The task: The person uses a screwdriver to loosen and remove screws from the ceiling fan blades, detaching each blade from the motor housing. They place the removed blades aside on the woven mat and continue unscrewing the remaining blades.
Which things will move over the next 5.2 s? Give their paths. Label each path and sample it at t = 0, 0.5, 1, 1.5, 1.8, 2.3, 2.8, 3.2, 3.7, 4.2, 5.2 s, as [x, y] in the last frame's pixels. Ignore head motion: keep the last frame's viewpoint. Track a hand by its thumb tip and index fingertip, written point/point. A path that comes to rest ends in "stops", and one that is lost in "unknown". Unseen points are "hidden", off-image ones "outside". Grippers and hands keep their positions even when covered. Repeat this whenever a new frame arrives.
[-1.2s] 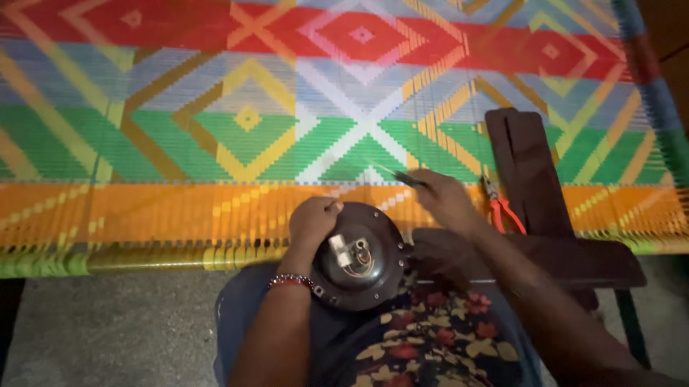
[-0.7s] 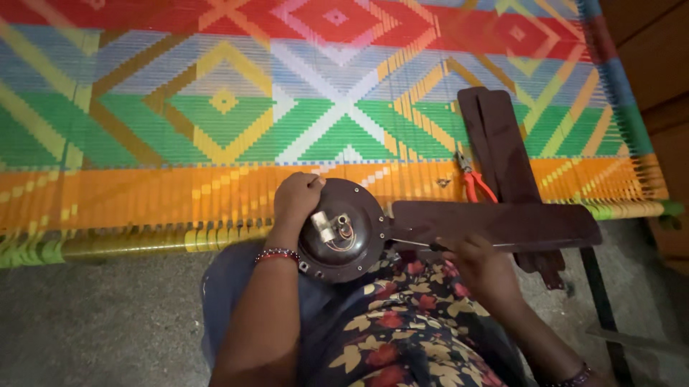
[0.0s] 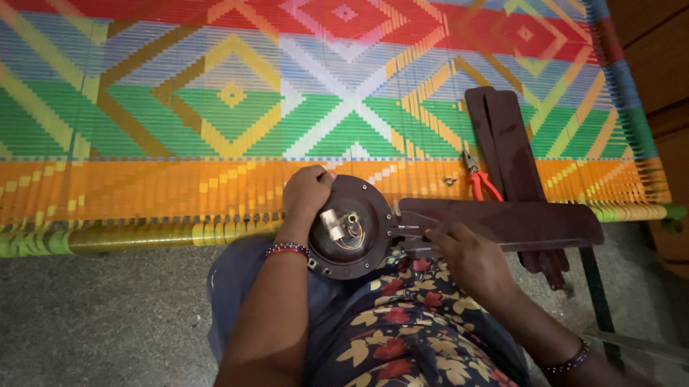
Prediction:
black-handled screwdriver: [424, 235] [422, 224] [410, 227] [403, 222] [409, 207] [417, 189] [422, 177] [410, 170] stops
red-handled pliers: [477, 177] [477, 177] [477, 177] [477, 177] [477, 177] [477, 177] [477, 177] [474, 168] [480, 145] [478, 185] [441, 250]
right hand: [449, 251]/[431, 232] [414, 224]/[421, 217] [432, 204]/[426, 227] [434, 203]/[420, 216] [433, 206]/[424, 233] [450, 181]/[441, 211] [394, 166]/[387, 158] [459, 180]/[475, 177] [477, 155]/[482, 162] [503, 197]/[470, 176] [462, 250]/[447, 245]

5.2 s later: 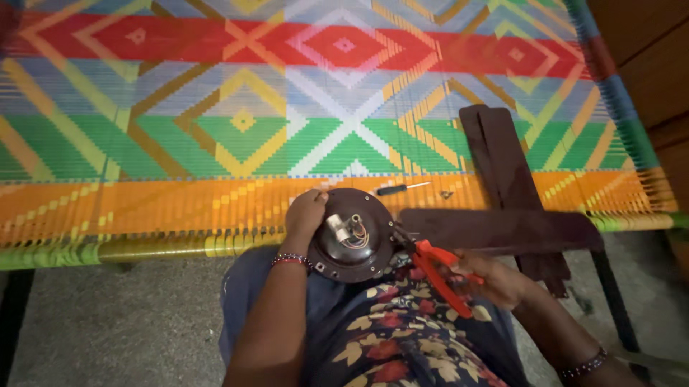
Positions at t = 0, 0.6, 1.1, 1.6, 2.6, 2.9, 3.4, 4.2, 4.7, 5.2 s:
dark brown ceiling fan motor with attached blade: [351, 234] [347, 216] [349, 205] stops
red-handled pliers: [431, 263] [454, 265] [432, 251] [419, 220] [421, 214] [415, 209] [416, 211] [410, 203] [403, 198] [394, 192]
left hand: [325, 193]/[324, 195] [328, 173]/[327, 176] [368, 194]/[375, 187] [408, 249]/[420, 235] [422, 246]/[427, 229] [422, 242]/[428, 222] [425, 238]/[427, 222] [422, 233]/[424, 214] [417, 222]/[403, 166] [396, 191]/[395, 152]
right hand: [453, 264]/[442, 261] [477, 264]/[454, 254] [452, 246]/[434, 247] [429, 206]/[417, 223] [436, 214]/[434, 208] [432, 207]/[431, 200] [434, 210]/[432, 202] [423, 206]/[426, 193] [416, 226]/[421, 165] [409, 188]/[417, 160]

